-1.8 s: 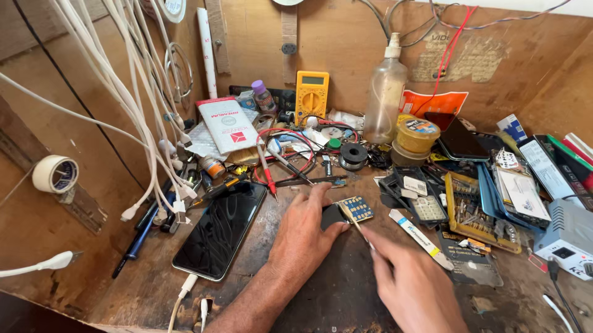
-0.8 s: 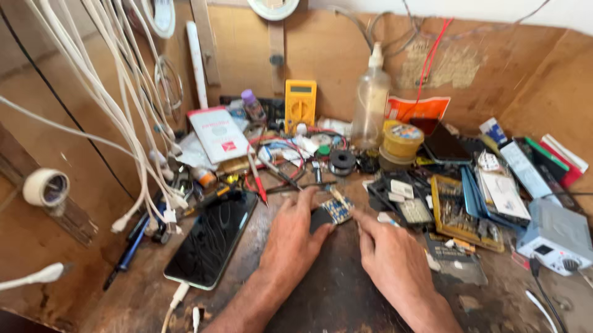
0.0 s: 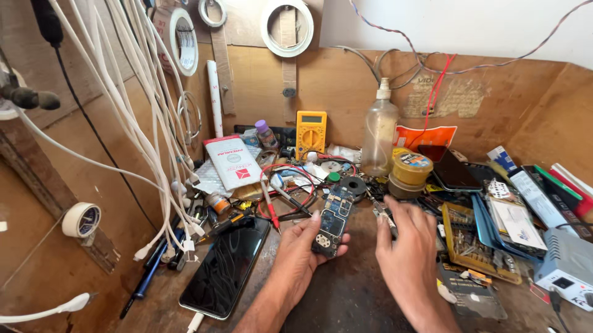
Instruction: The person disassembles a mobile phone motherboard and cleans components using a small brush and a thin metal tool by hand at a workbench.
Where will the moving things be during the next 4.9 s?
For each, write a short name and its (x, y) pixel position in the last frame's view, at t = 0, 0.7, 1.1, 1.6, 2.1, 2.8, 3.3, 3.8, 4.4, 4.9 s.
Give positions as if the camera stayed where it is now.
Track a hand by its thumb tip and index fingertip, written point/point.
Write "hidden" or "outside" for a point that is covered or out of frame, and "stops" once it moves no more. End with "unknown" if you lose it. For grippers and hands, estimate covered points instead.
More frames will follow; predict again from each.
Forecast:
blue phone motherboard: (332, 225) (353, 232) (351, 238) (352, 242) (356, 248) (355, 247) (355, 248) (357, 246) (354, 238) (353, 240)
left hand: (315, 214)/(334, 223) (344, 235)/(345, 234) (346, 237)/(345, 229) (346, 237)/(343, 235) (350, 245)/(346, 238) (350, 245)/(346, 239) (350, 246)/(346, 239) (349, 244)/(347, 237) (345, 242)/(345, 232) (345, 241)/(346, 230)
right hand: (383, 221)/(389, 198) (353, 237)/(348, 244) (356, 237)/(349, 248) (357, 238)/(350, 252) (382, 216)/(374, 226) (380, 220)/(375, 227) (380, 222)/(374, 227) (383, 222)/(374, 227) (371, 236)/(369, 226) (369, 237)/(366, 228)

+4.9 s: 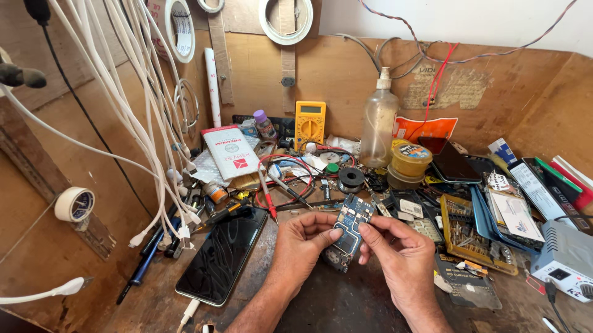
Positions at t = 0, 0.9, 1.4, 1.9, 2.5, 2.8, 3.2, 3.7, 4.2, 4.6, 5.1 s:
blue phone motherboard: (348, 233) (333, 233) (328, 237) (330, 235) (327, 235) (324, 235) (324, 232) (323, 228) (327, 228) (329, 231) (324, 225)
left hand: (340, 234)/(341, 223) (318, 232)/(325, 218) (332, 250)/(327, 228) (339, 247)/(328, 210) (334, 245)/(324, 206) (331, 248)/(321, 207) (334, 245)/(320, 211) (330, 244)/(321, 210) (333, 243)/(333, 206) (345, 252)/(333, 208) (331, 233)/(323, 207)
right hand: (364, 230)/(362, 220) (400, 218)/(391, 215) (381, 225)/(376, 227) (366, 235)/(365, 222) (374, 233)/(373, 221) (370, 236)/(371, 225) (366, 234)/(365, 223) (364, 235)/(365, 219) (362, 236)/(363, 219) (388, 214)/(392, 206) (384, 218)/(395, 215)

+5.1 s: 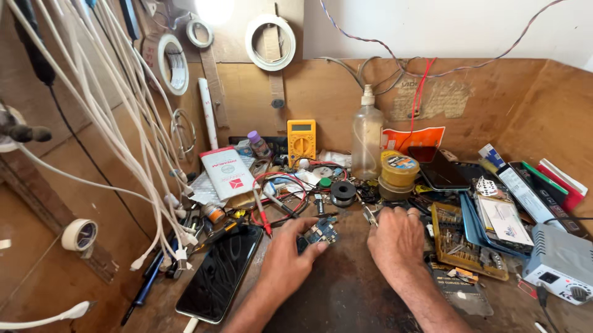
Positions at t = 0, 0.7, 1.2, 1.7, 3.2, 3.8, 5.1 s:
blue phone motherboard: (318, 235) (313, 238) (317, 230) (301, 257) (321, 262) (323, 255) (336, 251)
worn cleaning toothbrush: (372, 218) (373, 218) (349, 217) (351, 217) (353, 233) (348, 225) (362, 230)
left hand: (323, 243)/(314, 219) (318, 217)/(320, 212) (317, 214)/(318, 206) (299, 242)/(282, 226) (283, 222)/(284, 212) (296, 230)/(301, 221) (332, 195)/(339, 171)
right hand: (375, 226)/(385, 222) (370, 238)/(371, 221) (323, 243)/(338, 232) (359, 238)/(363, 238) (356, 251)/(361, 240) (311, 271)/(325, 237) (367, 236)/(374, 227)

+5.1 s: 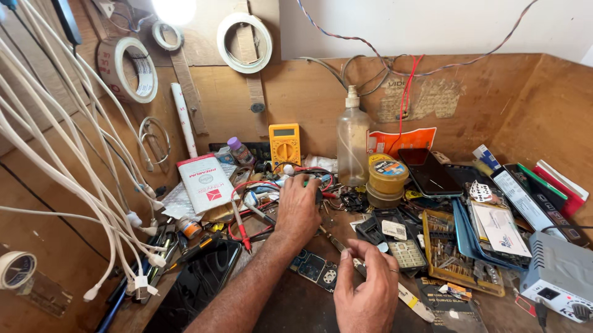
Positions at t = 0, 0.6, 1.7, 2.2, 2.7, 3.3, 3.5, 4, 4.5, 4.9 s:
blue phone motherboard: (313, 268) (313, 268) (313, 268) (313, 268) (313, 268) (307, 275) (305, 274) (309, 268) (305, 282) (304, 269)
worn cleaning toothbrush: (340, 248) (345, 248) (352, 266) outside stops
thin red rubber band: hidden hidden (336, 167) (361, 234) (356, 234) (367, 258) (369, 255) (360, 251) (351, 247) (345, 243)
black solder wire spool: (316, 195) hidden hidden hidden (303, 205) stops
left hand: (311, 206)/(318, 180) (336, 199)/(334, 193) (337, 152)/(331, 144) (353, 219)/(354, 208) (342, 238)/(346, 230) (314, 291)/(319, 254) (314, 292)/(317, 256) (322, 269)/(319, 248) (301, 257)/(318, 272) (300, 257)/(319, 245)
right hand: (346, 255)/(353, 244) (347, 254)/(354, 244) (353, 257)/(360, 246) (361, 249)/(355, 250) (381, 244)/(360, 232) (373, 255)/(364, 242) (372, 253)/(362, 242) (338, 258)/(352, 243) (333, 261)/(340, 234) (340, 233)/(342, 209)

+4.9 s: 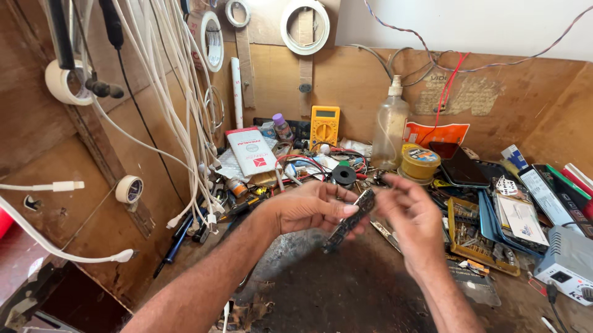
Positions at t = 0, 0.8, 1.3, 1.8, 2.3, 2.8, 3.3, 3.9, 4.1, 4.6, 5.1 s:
blue phone motherboard: (350, 220) (365, 199) (357, 191) (392, 209) (385, 211) (370, 206) (363, 202) (365, 213) (359, 220) (356, 222) (360, 203)
thin red rubber band: (384, 207) (374, 198) (381, 193) (396, 212) (390, 204) (381, 199) (377, 199) (372, 192) (369, 193) (365, 198) (359, 181)
left hand: (351, 207)/(361, 205) (366, 218)/(370, 161) (370, 201)/(362, 169) (381, 228)/(392, 193) (360, 222)/(379, 194) (373, 219)/(376, 190) (372, 217)/(357, 164) (359, 193)/(373, 200) (352, 191)/(374, 200) (354, 200)/(371, 205) (352, 186)/(365, 183)
right hand: (382, 197)/(385, 178) (363, 227)/(368, 203) (419, 219)/(408, 223) (417, 203)/(410, 207) (400, 191)/(394, 198) (380, 213)/(386, 220) (384, 219)/(389, 213) (400, 213)/(397, 204) (392, 206)/(389, 193) (377, 203)/(376, 203) (372, 222)/(368, 217)

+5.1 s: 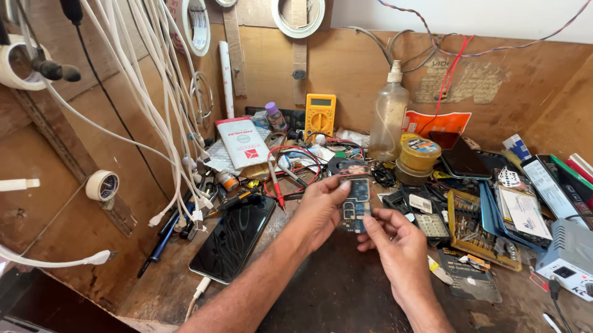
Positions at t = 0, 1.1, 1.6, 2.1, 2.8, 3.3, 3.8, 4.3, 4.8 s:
blue phone motherboard: (356, 200) (337, 220) (340, 219) (326, 223) (326, 207) (324, 212) stops
worn cleaning toothbrush: hidden (397, 218) (392, 215) (426, 211) (413, 200) (391, 208) (382, 216) (393, 218) (382, 216)
thin red rubber band: (355, 176) (316, 221) (316, 232) (316, 241) (314, 226) (312, 229) stops
left hand: (348, 182)/(361, 178) (332, 227)/(315, 202) (339, 233)/(336, 204) (336, 222)/(331, 203) (339, 191)/(335, 181) (339, 198)/(340, 187) (338, 201)/(339, 190) stops
right hand: (368, 219)/(364, 214) (397, 225)/(402, 219) (391, 234)/(401, 232) (440, 241)/(439, 232) (403, 217)/(386, 219) (393, 238)/(390, 217) (389, 242)/(389, 225) (405, 244)/(401, 224) (390, 238)/(385, 217)

